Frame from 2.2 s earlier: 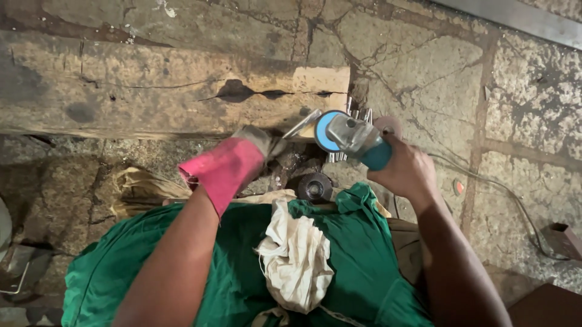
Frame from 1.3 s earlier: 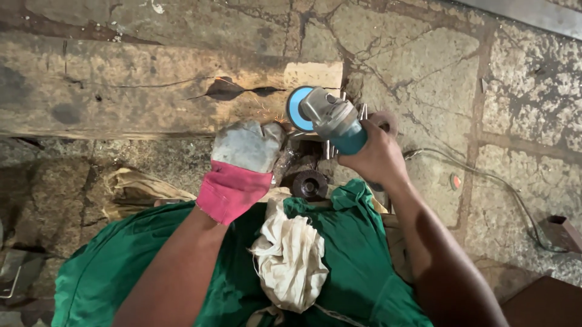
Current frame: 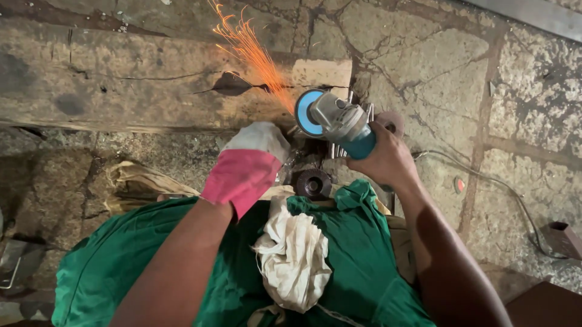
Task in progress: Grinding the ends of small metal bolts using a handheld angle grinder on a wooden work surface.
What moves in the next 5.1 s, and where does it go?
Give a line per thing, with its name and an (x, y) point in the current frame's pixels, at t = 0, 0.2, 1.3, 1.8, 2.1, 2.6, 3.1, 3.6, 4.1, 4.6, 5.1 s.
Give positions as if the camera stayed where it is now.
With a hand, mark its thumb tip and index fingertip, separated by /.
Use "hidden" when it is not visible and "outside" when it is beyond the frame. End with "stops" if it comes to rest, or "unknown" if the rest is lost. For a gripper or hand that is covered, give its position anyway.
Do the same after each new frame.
teal angle grinder with blue disc: (347, 127) (348, 128) (355, 144) (378, 135) (368, 133) (374, 140) (371, 137) (371, 139) (371, 136) (365, 141) (373, 142)
small steel bolt: (293, 130) (294, 129) (305, 115) (302, 117) (301, 125) (306, 121) (304, 118) (301, 120) (303, 122) (304, 120) (301, 124)
left hand: (275, 151)/(280, 156) (267, 153)/(273, 157) (264, 147)/(267, 149) (256, 138)/(258, 137) (244, 122)/(253, 121) (271, 146)/(278, 136) (276, 158)/(289, 146) (241, 123)/(250, 118) (249, 129)/(261, 130) (239, 132)/(243, 119) (271, 136)/(273, 142)
right hand: (348, 163)/(373, 125) (348, 163)/(371, 125) (369, 178)/(379, 136) (380, 174)/(401, 137) (369, 170)/(390, 134) (373, 176)/(397, 134) (373, 172)/(392, 132) (375, 176)/(393, 135) (373, 174)/(394, 133) (370, 176)/(388, 134) (376, 179)/(396, 139)

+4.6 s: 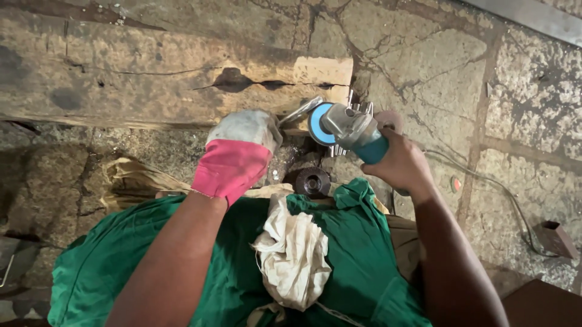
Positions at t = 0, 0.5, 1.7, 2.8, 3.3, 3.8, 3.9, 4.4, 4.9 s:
teal angle grinder with blue disc: (359, 135) (367, 136) (363, 137) (358, 129) (357, 136) (373, 133) (370, 133) (367, 132) (358, 116)
left hand: (233, 123)/(238, 109) (267, 127)/(268, 133) (263, 138)/(266, 140) (263, 145)/(264, 138) (262, 150)/(260, 145) (236, 113)/(250, 108) (257, 121)/(267, 125) (259, 126)/(260, 115) (257, 127)/(262, 109)
right hand: (364, 171)/(383, 128) (370, 174)/(390, 134) (368, 172)/(386, 131) (359, 164)/(382, 124) (362, 172)/(379, 129) (375, 170)/(396, 133) (373, 171)/(393, 133) (366, 167)/(386, 129) (357, 153)/(382, 110)

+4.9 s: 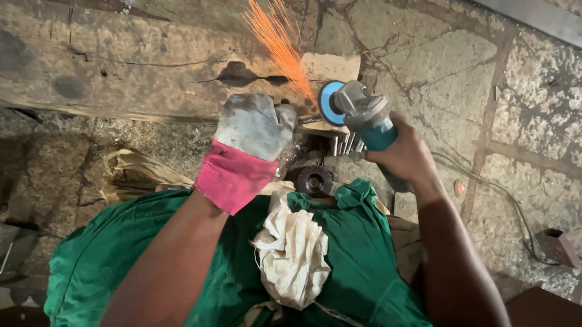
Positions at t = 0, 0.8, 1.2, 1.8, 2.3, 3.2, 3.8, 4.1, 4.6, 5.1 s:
teal angle grinder with blue disc: (369, 120) (359, 130) (360, 132) (407, 108) (420, 113) (463, 120) (442, 126) (436, 118) (437, 114) (397, 131)
small steel bolt: (310, 119) (299, 114) (306, 96) (239, 71) (262, 90) (276, 111) (267, 118) (283, 97) (303, 120) (318, 128)
left hand: (268, 130)/(273, 112) (275, 120)/(270, 114) (278, 127)/(271, 124) (271, 113)/(267, 109) (284, 86)/(271, 95) (241, 135)/(235, 131) (233, 117)/(222, 113) (258, 120)/(245, 117) (288, 142)/(276, 132) (281, 146)/(280, 143)
right hand: (368, 157)/(394, 114) (363, 166)/(384, 122) (367, 168)/(382, 125) (386, 141)/(399, 122) (394, 139)/(407, 122) (437, 133)/(432, 123) (414, 156)/(446, 137) (408, 155)/(444, 129) (414, 150)/(442, 127) (392, 168)/(415, 134)

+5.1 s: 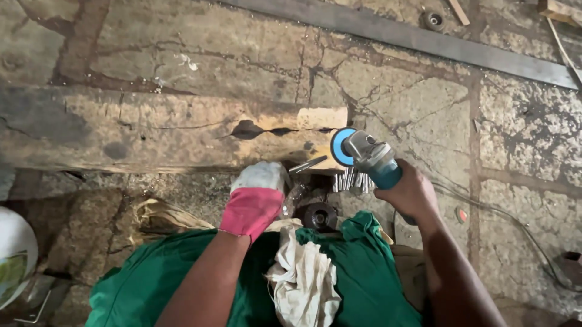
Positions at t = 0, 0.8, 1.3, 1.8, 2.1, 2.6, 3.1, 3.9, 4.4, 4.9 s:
teal angle grinder with blue disc: (376, 161) (369, 162) (353, 162) (352, 161) (358, 161) (374, 162) (359, 167) (377, 163) (363, 164) (366, 163)
left hand: (278, 182)/(277, 179) (277, 188)/(281, 172) (282, 184)/(283, 168) (273, 183)/(274, 167) (284, 188)/(283, 177) (288, 180)/(287, 180) (291, 180)/(292, 177) (287, 182)/(287, 174) (284, 184)/(286, 169) (282, 178)/(285, 174)
right hand: (377, 193)/(392, 163) (372, 194)/(389, 158) (357, 194)/(377, 157) (356, 193)/(375, 157) (360, 191)/(382, 154) (377, 192)/(393, 157) (364, 197)/(381, 166) (378, 195)/(396, 162) (366, 196)/(384, 158) (369, 194)/(384, 153)

